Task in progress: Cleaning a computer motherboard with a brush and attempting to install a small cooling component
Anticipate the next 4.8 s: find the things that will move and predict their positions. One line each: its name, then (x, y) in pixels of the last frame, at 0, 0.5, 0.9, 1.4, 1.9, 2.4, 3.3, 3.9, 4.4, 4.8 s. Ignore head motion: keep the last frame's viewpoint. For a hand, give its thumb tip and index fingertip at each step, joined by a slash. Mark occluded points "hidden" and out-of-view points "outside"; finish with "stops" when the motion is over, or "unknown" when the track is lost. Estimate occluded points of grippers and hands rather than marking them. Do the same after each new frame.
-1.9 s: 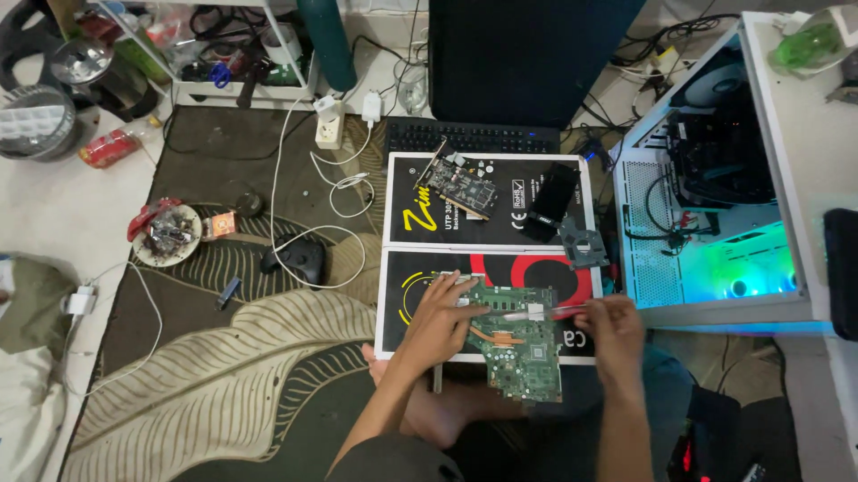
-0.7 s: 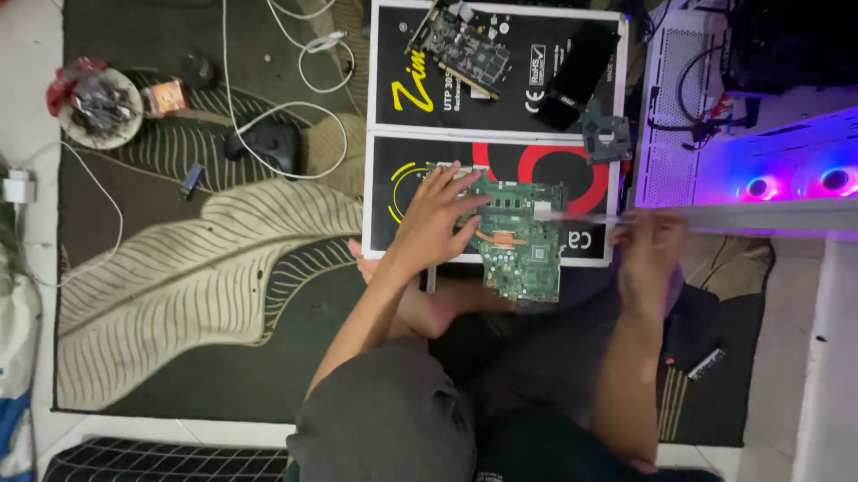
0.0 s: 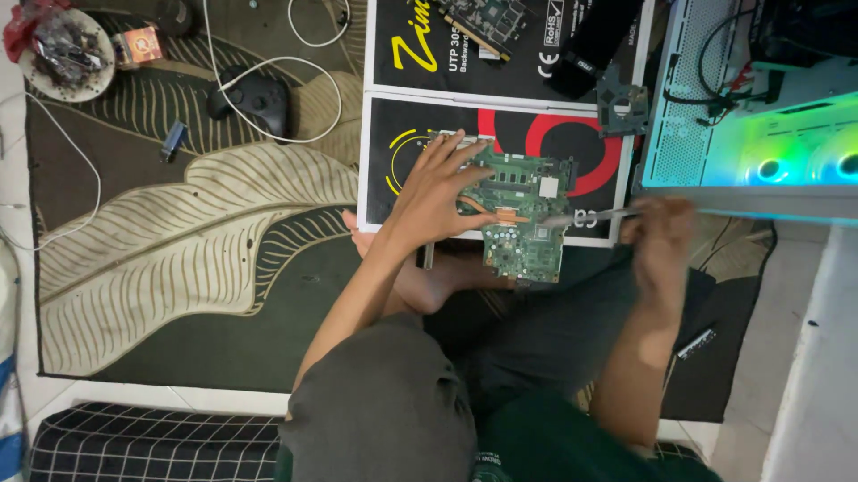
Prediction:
green laptop motherboard with copper heat pipe: (515, 209) (514, 210) (514, 210) (514, 209) (513, 210) (514, 222) (516, 226) (517, 224) (520, 229) (519, 231)
clear toothbrush with red and white bristles: (603, 216) (579, 231) (619, 205) (608, 187) (584, 176) (535, 174) (512, 150) (484, 123) (469, 128) (473, 130)
left hand: (500, 226)/(494, 174) (498, 225)/(495, 173) (497, 226)/(494, 173) (497, 229)/(492, 146) (496, 229)/(482, 133) (486, 224)/(485, 137) (491, 222)/(454, 129) (490, 218)/(444, 120) stops
right hand: (660, 198)/(645, 200) (636, 197)/(624, 205) (673, 191)/(661, 196) (660, 176)/(671, 180) (639, 163)/(647, 164) (588, 152)/(600, 149) (552, 112)/(564, 108) (496, 81)/(494, 67) (477, 89)/(479, 77) (484, 89)/(484, 76)

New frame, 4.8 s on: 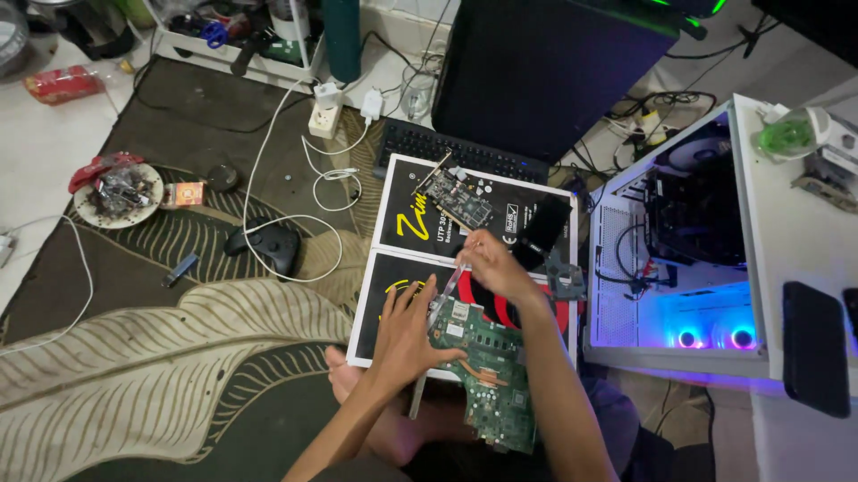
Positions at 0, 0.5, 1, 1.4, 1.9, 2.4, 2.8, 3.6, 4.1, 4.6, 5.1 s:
green laptop motherboard with copper heat pipe: (488, 370) (491, 371) (494, 372) (501, 370) (496, 368) (496, 368) (492, 358) (484, 336) (472, 360) (462, 332) (474, 343)
clear toothbrush with red and white bristles: (450, 284) (457, 282) (456, 302) (506, 303) (541, 349) (537, 367) (572, 362) (551, 376) (581, 400) (570, 400) (581, 445)
left hand: (465, 361)/(433, 276) (465, 362)/(434, 279) (468, 363)/(438, 282) (469, 361)/(446, 287) (466, 359)/(470, 331) (467, 370)/(466, 324) (466, 360)/(460, 319) (457, 341)/(454, 321) (417, 445)/(443, 343) (411, 412)/(423, 334) (423, 419)/(432, 372)
right hand: (460, 255)/(460, 246) (470, 245)/(472, 237) (470, 269)/(469, 264) (528, 285)/(534, 283) (587, 343)/(590, 343) (585, 349)/(570, 359) (609, 357)/(609, 364) (593, 369)/(598, 372) (627, 386)/(626, 394) (622, 397)/(612, 395) (645, 409)/(635, 434)

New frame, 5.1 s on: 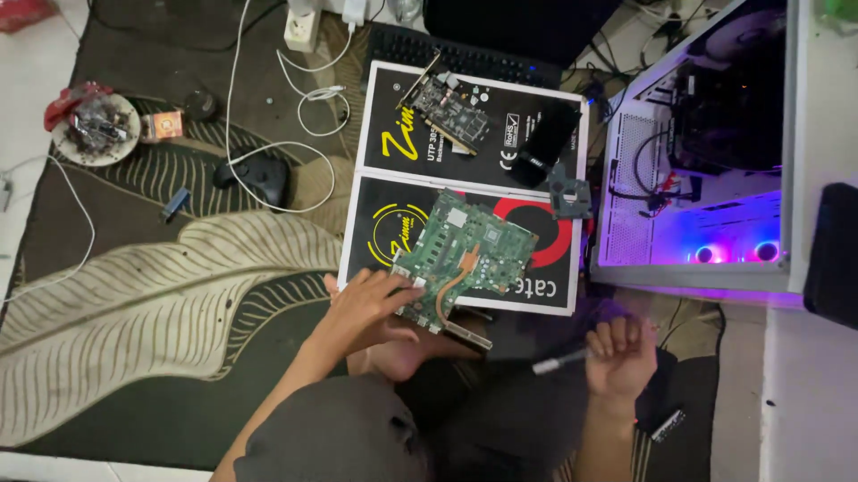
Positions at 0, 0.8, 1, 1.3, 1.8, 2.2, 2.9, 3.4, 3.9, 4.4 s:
green laptop motherboard with copper heat pipe: (465, 261) (468, 260) (467, 263) (468, 258) (467, 261) (467, 259) (468, 258) (469, 267) (481, 251) (483, 244)
clear toothbrush with red and white bristles: (576, 356) (581, 335) (582, 330) (584, 322) (584, 322) (584, 322) (584, 322) (584, 322) (585, 358) (588, 381)
left hand: (416, 335)/(422, 291) (407, 312)/(426, 280) (407, 312)/(427, 279) (409, 312)/(428, 279) (405, 312)/(426, 280) (406, 312)/(426, 279) (403, 309)/(427, 281) (412, 311)/(430, 285) (432, 264)/(474, 240) (431, 283)/(487, 258)
right hand: (647, 320)/(633, 345) (541, 346)/(536, 304) (522, 342)/(529, 300) (526, 338)/(529, 298) (522, 344)/(532, 327) (503, 335)/(514, 313) (489, 330)/(520, 304) (510, 337)/(527, 315) (536, 360)/(530, 352) (593, 366)/(598, 369)

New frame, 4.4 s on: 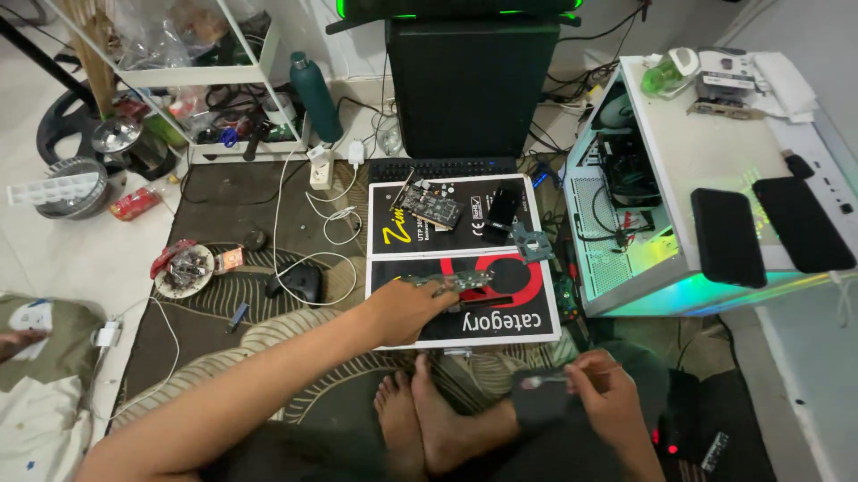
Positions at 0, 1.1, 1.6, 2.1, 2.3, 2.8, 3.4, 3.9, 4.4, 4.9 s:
green laptop motherboard with copper heat pipe: (453, 285) (455, 276) (470, 290) (489, 275) (479, 286) (463, 288) (439, 282) stops
clear toothbrush with red and white bristles: (563, 379) (540, 298) (585, 355) (635, 432) (641, 423) (647, 392) (535, 314) (526, 312) (529, 323) (528, 319)
left hand: (423, 321)/(458, 295) (442, 300)/(450, 279) (454, 307)/(453, 290) (467, 297)/(471, 307) (460, 305)/(461, 312) (438, 322)/(444, 306) (447, 339)/(447, 324) (456, 334)/(456, 318) (460, 332)/(459, 317) (464, 336)/(462, 320)
right hand: (571, 370)/(576, 372) (570, 286)/(572, 294) (620, 360)/(623, 361) (695, 454)/(676, 451) (706, 450)/(687, 444) (697, 440)/(686, 429) (576, 326)/(567, 321) (558, 300)/(550, 309) (564, 307)/(557, 315) (570, 301)/(560, 314)

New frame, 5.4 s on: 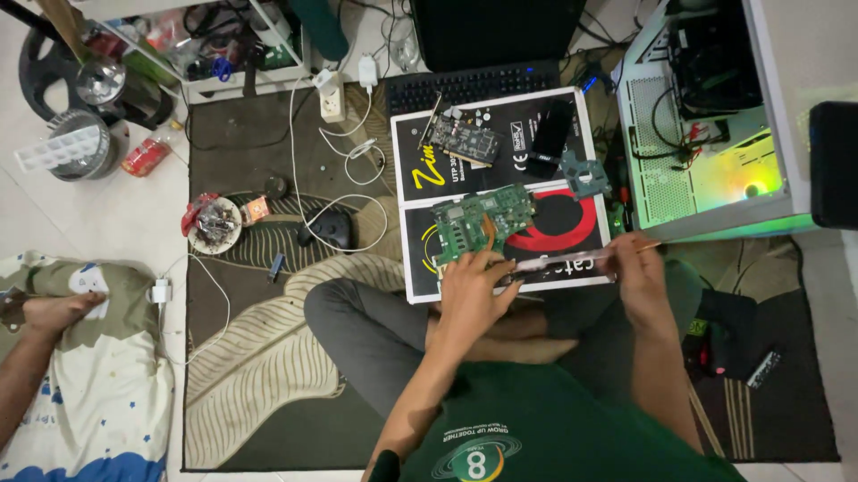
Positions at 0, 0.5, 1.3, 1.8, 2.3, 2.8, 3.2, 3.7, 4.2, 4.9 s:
clear toothbrush with red and white bristles: (583, 256) (603, 249) (596, 246) (575, 250) (579, 254) (577, 253) (582, 253) (576, 253) (576, 251) (590, 252)

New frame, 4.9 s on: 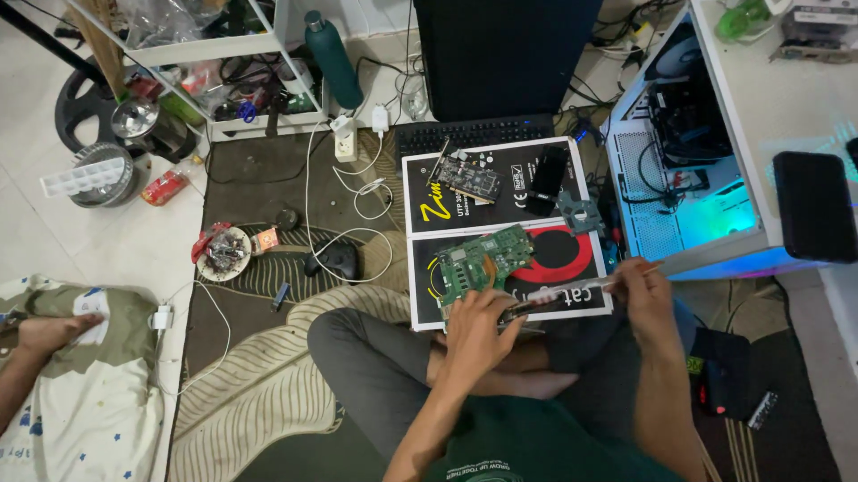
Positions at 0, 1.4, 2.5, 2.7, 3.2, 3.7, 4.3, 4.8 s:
green laptop motherboard with copper heat pipe: (481, 262) (480, 245) (477, 244) (479, 242) stops
clear toothbrush with red and white bristles: (590, 284) (565, 291) (562, 281) (554, 286) (552, 285) (557, 280) (558, 280) (568, 276)
left hand: (520, 324)/(516, 307) (521, 307)/(512, 295) (525, 308)/(512, 295) (529, 306)/(512, 295) (529, 303)/(530, 292) stops
right hand: (621, 266)/(611, 276) (600, 277)/(599, 278) (602, 256)/(600, 260) (588, 264)/(587, 265) (581, 268)/(587, 260) (771, 227)/(828, 218) (559, 281)/(570, 271) (581, 266)/(587, 264)

